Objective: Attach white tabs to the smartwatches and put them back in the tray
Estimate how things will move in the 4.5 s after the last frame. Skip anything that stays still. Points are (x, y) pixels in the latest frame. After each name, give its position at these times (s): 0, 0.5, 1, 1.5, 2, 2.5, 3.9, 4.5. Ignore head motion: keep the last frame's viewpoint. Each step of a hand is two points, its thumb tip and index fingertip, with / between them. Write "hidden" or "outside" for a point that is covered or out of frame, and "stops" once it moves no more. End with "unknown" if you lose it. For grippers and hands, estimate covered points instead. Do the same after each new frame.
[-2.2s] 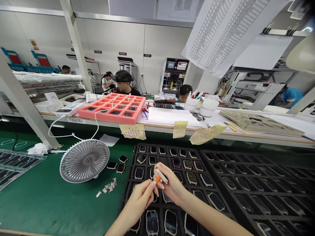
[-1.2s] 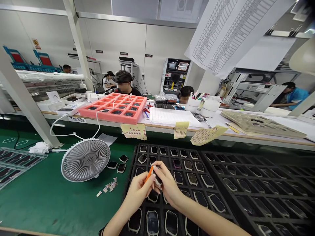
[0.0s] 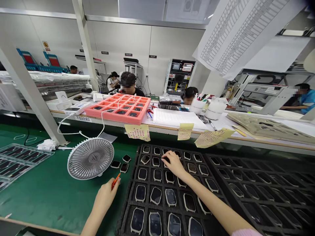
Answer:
orange pry tool: (116, 181) (122, 178) (154, 172) (157, 174) (158, 176) (153, 169) (120, 176) (141, 172)
silver smartwatch: (156, 161) (157, 160) (159, 170) (163, 171) (163, 173) (162, 173) hidden hidden
silver smartwatch: (145, 159) (145, 159) (145, 159) (145, 159) (145, 159) (145, 159) (144, 159) (145, 168)
left hand: (119, 179)/(115, 188) (126, 176)/(121, 187) (155, 171)/(154, 181) (158, 174)/(156, 186) (159, 176)/(158, 188) (155, 170)/(154, 182) (122, 176)/(125, 176) (141, 173)/(142, 184)
right hand: (162, 158)/(162, 160) (154, 161)/(157, 159) (156, 161)/(153, 162) (159, 161)/(156, 164) (159, 162)/(157, 165) (158, 162)/(158, 166) (142, 160)/(146, 159) (142, 160)/(141, 163)

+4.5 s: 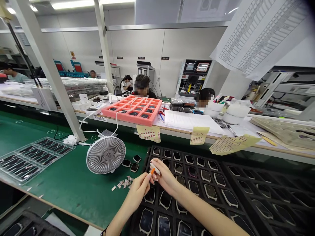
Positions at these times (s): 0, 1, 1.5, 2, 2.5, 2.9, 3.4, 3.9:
orange pry tool: (152, 172) (154, 177) (145, 170) (125, 181) (124, 178) (129, 178) (146, 178) (154, 175)
silver smartwatch: (156, 169) (159, 174) (152, 176) (157, 158) stops
left hand: (151, 174)/(152, 184) (154, 179)/(155, 190) (150, 173)/(146, 182) (127, 180)/(125, 189) (125, 178)/(126, 183) (132, 177)/(131, 185) (147, 179)/(148, 186) (155, 175)/(155, 187)
right hand: (152, 161)/(152, 164) (155, 163)/(155, 167) (152, 168)/(150, 167) (156, 158)/(154, 156) (152, 176)/(152, 173) (150, 177)/(153, 173) (153, 164)/(151, 165) (155, 162)/(154, 167)

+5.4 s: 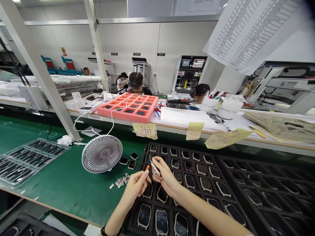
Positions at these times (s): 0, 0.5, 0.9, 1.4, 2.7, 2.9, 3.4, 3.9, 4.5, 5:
orange pry tool: (147, 169) (141, 171) (125, 178) (124, 176) (161, 175) (161, 175) (163, 175) (157, 173) (124, 178) (123, 179)
silver smartwatch: (156, 168) (152, 173) (149, 171) stops
left hand: (149, 170)/(150, 181) (146, 171)/(143, 181) (129, 175)/(125, 184) (127, 174)/(124, 183) (161, 176)/(160, 188) (161, 176)/(159, 189) (163, 175)/(163, 188) (164, 174)/(159, 183) (131, 175)/(125, 186) (127, 177)/(123, 186)
right hand: (152, 160)/(153, 161) (151, 161)/(150, 161) (147, 164)/(146, 166) (164, 173)/(164, 169) (161, 162)/(163, 169) (161, 163)/(162, 169) (162, 162)/(162, 163) (160, 165)/(160, 164) (161, 174)/(157, 170) (176, 178)/(174, 172)

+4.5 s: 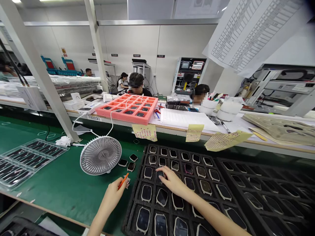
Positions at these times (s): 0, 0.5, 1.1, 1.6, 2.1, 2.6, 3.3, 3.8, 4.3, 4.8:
orange pry tool: (123, 181) (122, 182) (143, 177) (164, 181) (164, 183) (163, 182) (123, 178) (118, 181) (121, 181) (141, 175)
silver smartwatch: hidden (176, 179) (171, 175) (169, 178) (168, 181) (168, 182) (178, 172) (175, 178) stops
left hand: (130, 178)/(124, 189) (125, 179)/(122, 189) (144, 178)/(145, 187) (165, 182)/(164, 196) (165, 183)/(165, 198) (163, 182)/(163, 196) (130, 178)/(126, 187) (122, 180)/(120, 183) (125, 179)/(123, 182) (143, 176)/(143, 181)
right hand: (161, 177)/(157, 173) (176, 180)/(174, 174) (167, 174)/(165, 171) (165, 168)/(165, 173) (164, 169)/(164, 174) (164, 171)/(166, 178) (175, 169)/(176, 168) (189, 176)/(191, 178) (187, 179)/(191, 180) (186, 180)/(187, 176)

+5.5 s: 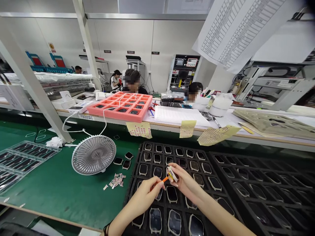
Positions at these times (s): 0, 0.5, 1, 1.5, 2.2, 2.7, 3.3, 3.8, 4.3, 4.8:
orange pry tool: (164, 180) (162, 178) (162, 178) (159, 173) (147, 167) (120, 173) (116, 175) (163, 185) (167, 183) (169, 185)
silver smartwatch: (172, 174) (165, 175) (166, 175) (165, 176) (166, 174) (184, 175) stops
silver smartwatch: (198, 180) (198, 180) (198, 180) (198, 180) (198, 180) (198, 180) (197, 178) (178, 177) (172, 180) (174, 181)
left hand: (162, 181)/(164, 191) (161, 178)/(162, 190) (163, 177)/(163, 189) (159, 173)/(157, 185) (148, 169)/(148, 178) (122, 174)/(118, 183) (119, 174)/(118, 177) (159, 185)/(159, 194) (167, 184)/(165, 198) (169, 184)/(169, 199)
right hand: (171, 167)/(170, 166) (165, 167)/(164, 167) (165, 167)/(160, 164) (164, 168)/(161, 166) (166, 170)/(167, 162) (182, 176)/(180, 166) (195, 177)/(199, 177) (177, 171)/(175, 169) (169, 171)/(168, 174) (169, 171)/(168, 177)

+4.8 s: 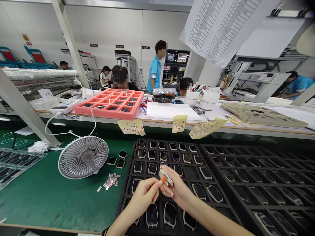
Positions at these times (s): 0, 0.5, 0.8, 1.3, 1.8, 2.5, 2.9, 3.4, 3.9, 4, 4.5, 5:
orange pry tool: (163, 180) (152, 178) (150, 178) (117, 173) (113, 173) (144, 184) (170, 182) (169, 182) (169, 182) (165, 178) (154, 174) (113, 171)
silver smartwatch: (166, 178) (165, 181) (165, 179) (191, 170) stops
silver smartwatch: (206, 173) (206, 173) (206, 173) (206, 173) (205, 172) (201, 170) (175, 177) (175, 179) (173, 180) (172, 181) (170, 183) (206, 169)
left hand: (163, 180)/(163, 194) (160, 178)/(154, 190) (155, 178)/(151, 190) (122, 173)/(116, 183) (118, 173)/(113, 181) (148, 182)/(149, 189) (169, 181)/(169, 198) (169, 182)/(169, 199) (168, 182)/(168, 198) (166, 179)/(164, 195) (154, 175)/(151, 187) (119, 172)/(118, 174)
right hand: (163, 167)/(162, 172) (161, 171)/(158, 170) (166, 170)/(162, 169) (191, 169)/(187, 167) (203, 169)/(205, 171) (194, 165)/(194, 164) (170, 167)/(169, 171) (170, 167)/(170, 172) (169, 168)/(170, 174) (168, 170)/(166, 173) (171, 173)/(167, 171) (205, 164)/(203, 164)

